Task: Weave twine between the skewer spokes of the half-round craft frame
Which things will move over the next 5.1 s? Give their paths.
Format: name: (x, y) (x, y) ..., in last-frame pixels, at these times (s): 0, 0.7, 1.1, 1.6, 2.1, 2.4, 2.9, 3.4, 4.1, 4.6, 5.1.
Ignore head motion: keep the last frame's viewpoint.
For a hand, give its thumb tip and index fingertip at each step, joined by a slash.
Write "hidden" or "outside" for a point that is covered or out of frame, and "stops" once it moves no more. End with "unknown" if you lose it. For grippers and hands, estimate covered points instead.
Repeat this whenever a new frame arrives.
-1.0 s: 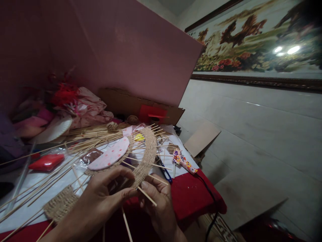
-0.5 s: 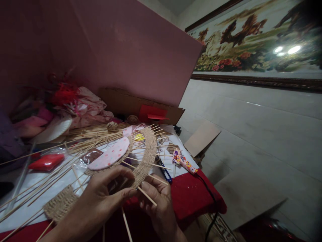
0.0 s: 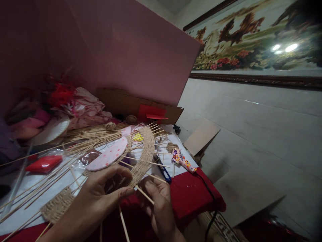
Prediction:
right hand: (145, 178)/(141, 185) (151, 181)/(151, 193) (147, 182)/(144, 193) (147, 183)/(149, 194) (148, 181)/(146, 193) (142, 184)/(145, 194) (147, 184)/(146, 198) (143, 195)/(146, 197) (145, 191)/(143, 200) (146, 191)/(143, 200) (146, 193)/(146, 201)

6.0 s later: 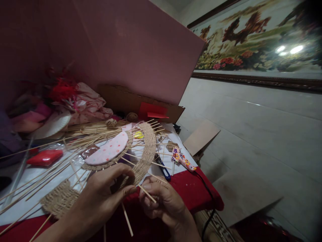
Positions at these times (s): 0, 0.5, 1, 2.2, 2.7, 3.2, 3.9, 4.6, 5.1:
half-round woven craft frame with skewer spokes: (116, 168) (116, 168) (114, 167) (107, 176) (99, 173) (105, 168) (102, 177) (99, 177) (99, 177)
left hand: (135, 184)/(135, 180) (134, 184)/(134, 179) (133, 182)/(132, 179) (133, 174)/(129, 170) (133, 162)/(127, 156) (125, 157)/(127, 152) (147, 159)/(149, 160) (152, 152)/(147, 155) (144, 143)/(143, 146)
right hand: (145, 188)/(144, 195) (145, 188)/(143, 195) (143, 186)/(149, 189) (140, 184)/(144, 190) (138, 163)/(139, 161) (139, 161)/(137, 163) (142, 159)/(139, 162) (144, 156)/(141, 159) (147, 150)/(145, 151)

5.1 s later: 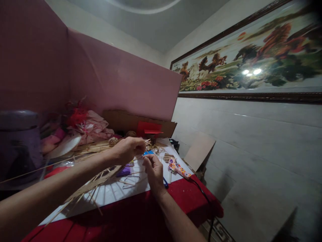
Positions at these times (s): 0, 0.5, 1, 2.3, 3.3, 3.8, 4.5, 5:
left hand: (142, 151)/(142, 154) (143, 155)/(144, 158) (142, 175)/(142, 184) (139, 159)/(140, 162) (88, 147)/(89, 149) (96, 153)/(95, 157) (83, 151)/(87, 149) (79, 143)/(82, 137)
right hand: (145, 157)/(144, 159) (147, 158)/(146, 158) (159, 154)/(160, 157) (151, 140)/(139, 144) (149, 145)/(149, 146) (145, 149)/(146, 149) (145, 149)/(146, 150) (146, 148)/(147, 152)

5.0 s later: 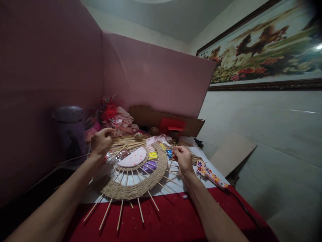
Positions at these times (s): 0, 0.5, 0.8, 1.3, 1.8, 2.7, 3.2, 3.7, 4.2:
bunch of bamboo skewers: hidden hidden hidden hidden hidden (102, 164) (104, 147) (105, 112) (110, 121)
left hand: (112, 135)/(114, 130) (109, 131)/(108, 127) (107, 132)/(109, 130) (110, 145)/(112, 145) (111, 133)/(113, 129) (113, 152)/(117, 153) (119, 142)/(120, 145) (113, 120)/(115, 123) (113, 132)/(113, 134)
right hand: (173, 145)/(173, 149) (175, 144)/(176, 150) (180, 142)/(177, 150) (180, 142)/(177, 150) (181, 142)/(177, 150) (181, 142)/(177, 150) (180, 142)/(177, 150) (175, 144)/(177, 150) (175, 144)/(176, 151)

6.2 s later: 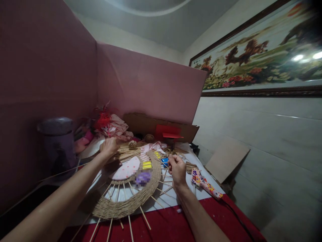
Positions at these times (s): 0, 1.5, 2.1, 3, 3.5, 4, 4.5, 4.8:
left hand: (123, 143)/(122, 141) (123, 147)/(124, 150) (126, 147)/(124, 146) (147, 150)/(144, 156) (143, 168)/(144, 173) (142, 169)/(143, 174) (143, 167)/(139, 173) (145, 167)/(144, 172)
right hand: (170, 154)/(169, 160) (170, 153)/(170, 159) (170, 152)/(170, 159) (173, 151)/(173, 156) (172, 152)/(170, 154) (181, 154)/(164, 148) (178, 156)/(157, 154) (173, 161)/(153, 158)

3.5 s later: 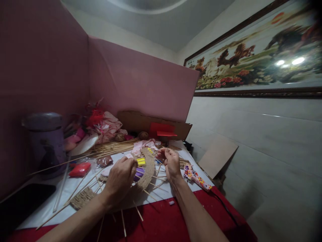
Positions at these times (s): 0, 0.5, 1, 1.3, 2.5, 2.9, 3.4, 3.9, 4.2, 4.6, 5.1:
single long bamboo skewer: (61, 163) (61, 163) (61, 163) (61, 163) (61, 163) (61, 163) (64, 164) (51, 145) (41, 132) (122, 108) (164, 152)
left hand: (136, 163)/(137, 168) (135, 165)/(136, 169) (136, 162)/(132, 168) (138, 162)/(137, 167) (132, 157)/(128, 170) (120, 154)/(118, 157) (91, 156)/(93, 160) unknown
right hand: (165, 147)/(163, 149) (173, 148)/(157, 144) (170, 150)/(150, 149) (165, 155)/(146, 153) (151, 160)/(152, 158) (154, 155)/(153, 156) (154, 155)/(153, 157) (154, 155)/(153, 157) (154, 155)/(153, 157) (155, 154)/(152, 157) (175, 148)/(167, 152)

